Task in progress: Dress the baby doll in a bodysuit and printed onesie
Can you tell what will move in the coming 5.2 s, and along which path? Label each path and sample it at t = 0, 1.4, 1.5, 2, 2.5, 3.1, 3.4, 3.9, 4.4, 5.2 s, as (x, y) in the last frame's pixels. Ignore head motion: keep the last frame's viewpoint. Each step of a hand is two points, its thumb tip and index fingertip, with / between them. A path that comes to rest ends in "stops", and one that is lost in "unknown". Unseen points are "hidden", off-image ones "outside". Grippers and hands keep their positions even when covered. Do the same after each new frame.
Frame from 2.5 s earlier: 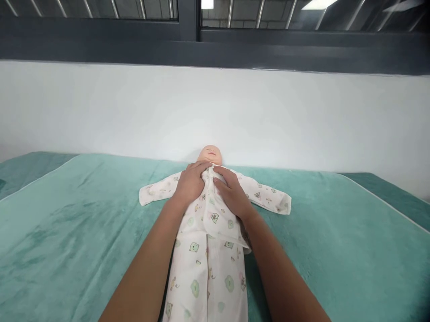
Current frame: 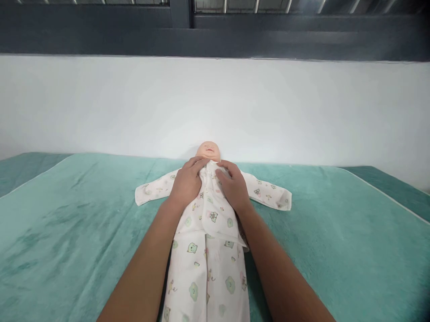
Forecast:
left hand: (198, 173)/(211, 161) (199, 174)/(211, 162) (200, 173)/(211, 162) (201, 172)/(213, 162) (198, 173)/(213, 160) (198, 172)/(214, 159) (198, 172)/(213, 159) (198, 172)/(213, 161) (197, 171)/(208, 159) (190, 242)/(195, 224)
right hand: (221, 172)/(218, 165) (214, 172)/(210, 165) (214, 172)/(211, 166) (219, 166)/(211, 161) (212, 159)/(211, 163) (213, 159)/(210, 159) (213, 159)/(210, 163) (213, 160)/(210, 163) (218, 157)/(214, 156) (219, 247)/(219, 212)

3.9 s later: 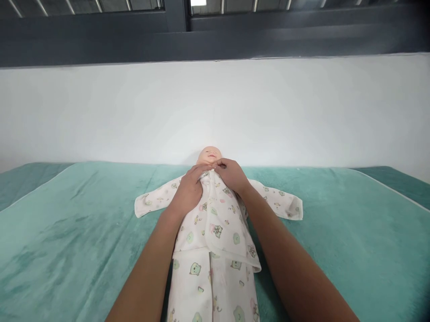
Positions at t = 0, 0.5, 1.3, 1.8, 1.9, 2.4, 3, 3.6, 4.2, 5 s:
white printed baby shirt: (212, 208) (213, 209) (205, 228) (204, 226) (204, 227) (205, 226) (206, 223) (211, 206) (211, 206) (210, 227)
left hand: (200, 181)/(215, 168) (198, 179)/(210, 166) (192, 264)/(197, 242) (163, 258)/(172, 258) (161, 259)/(166, 263) (164, 271)/(163, 270) (170, 243)/(170, 252) (135, 213)/(140, 200) (131, 216)/(140, 191) (151, 250)/(154, 226)
right hand: (215, 167)/(212, 170) (220, 164)/(216, 162) (225, 270)/(223, 228) (232, 276)/(226, 261) (233, 273)/(228, 266) (236, 265)/(239, 276) (250, 281)/(249, 283) (291, 211)/(295, 210) (299, 195)/(300, 185) (248, 276)/(248, 266)

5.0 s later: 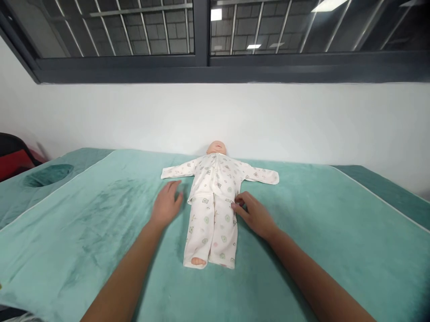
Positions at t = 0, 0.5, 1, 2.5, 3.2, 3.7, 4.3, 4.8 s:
left hand: (180, 193)/(181, 182) (187, 203)/(188, 206) (203, 262)/(202, 238) (201, 271)/(205, 260) (190, 199)/(191, 197) (197, 199)/(201, 190) (209, 193)/(215, 190) (204, 190)/(207, 194)
right hand: (235, 203)/(236, 203) (239, 211)/(238, 213) (219, 260)/(220, 233) (247, 290)/(230, 279) (236, 202)/(229, 198) (236, 205)/(232, 198) (228, 188)/(224, 186) (221, 198)/(219, 200)

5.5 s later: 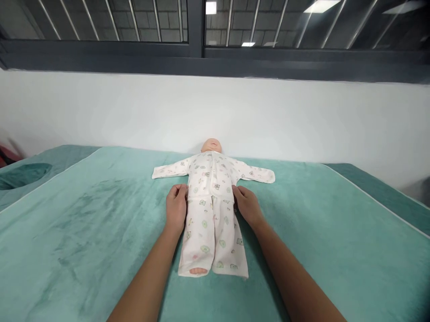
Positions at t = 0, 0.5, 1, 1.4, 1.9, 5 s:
left hand: (185, 186)/(188, 190) (191, 185)/(192, 177) unknown
right hand: (234, 186)/(238, 200) (233, 183)/(230, 178) (252, 180)/(252, 180) (255, 177)/(254, 171) (257, 177)/(261, 172) (160, 253)/(183, 200)

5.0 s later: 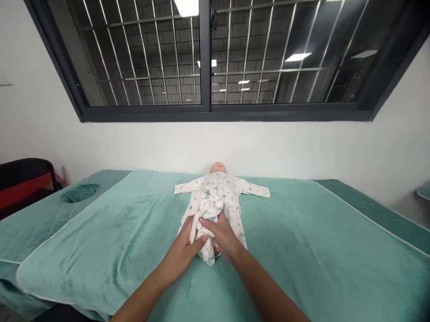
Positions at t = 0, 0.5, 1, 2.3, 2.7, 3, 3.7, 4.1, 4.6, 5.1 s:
crumpled white garment with teal print: (208, 224) (282, 215) (280, 233) (293, 222) stops
right hand: (200, 219)/(206, 199) (286, 203)/(286, 193) (277, 205)/(279, 189) (223, 174)/(224, 177) (226, 172)/(226, 176) (225, 177)/(227, 180) (226, 179)/(226, 182) (226, 179)/(225, 181) (230, 181)/(229, 183) (221, 191)/(225, 190)

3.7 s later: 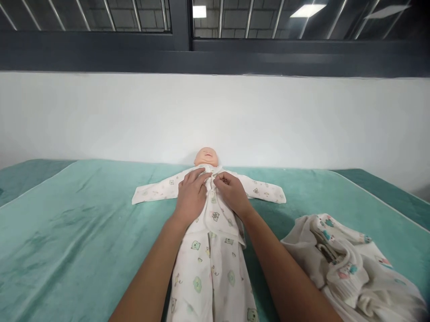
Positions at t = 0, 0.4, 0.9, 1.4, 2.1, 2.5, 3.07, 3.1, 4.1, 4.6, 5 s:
left hand: (202, 184)/(213, 175) (202, 185)/(213, 176) (202, 186)/(214, 183) (201, 206)/(212, 195) (201, 206)/(214, 195) (205, 203)/(214, 197) (205, 203)/(214, 197) (205, 203)/(214, 197) (206, 202)/(214, 200) (193, 189)/(193, 189) unknown
right hand: (218, 182)/(218, 186) (217, 180)/(215, 183) (224, 184)/(223, 187) (208, 206)/(215, 204) (221, 204)/(219, 205) (219, 202)/(217, 204) (221, 206)/(219, 205) (221, 206)/(219, 205) (221, 196)/(221, 198) (235, 188)/(229, 190) (266, 187)/(257, 183)

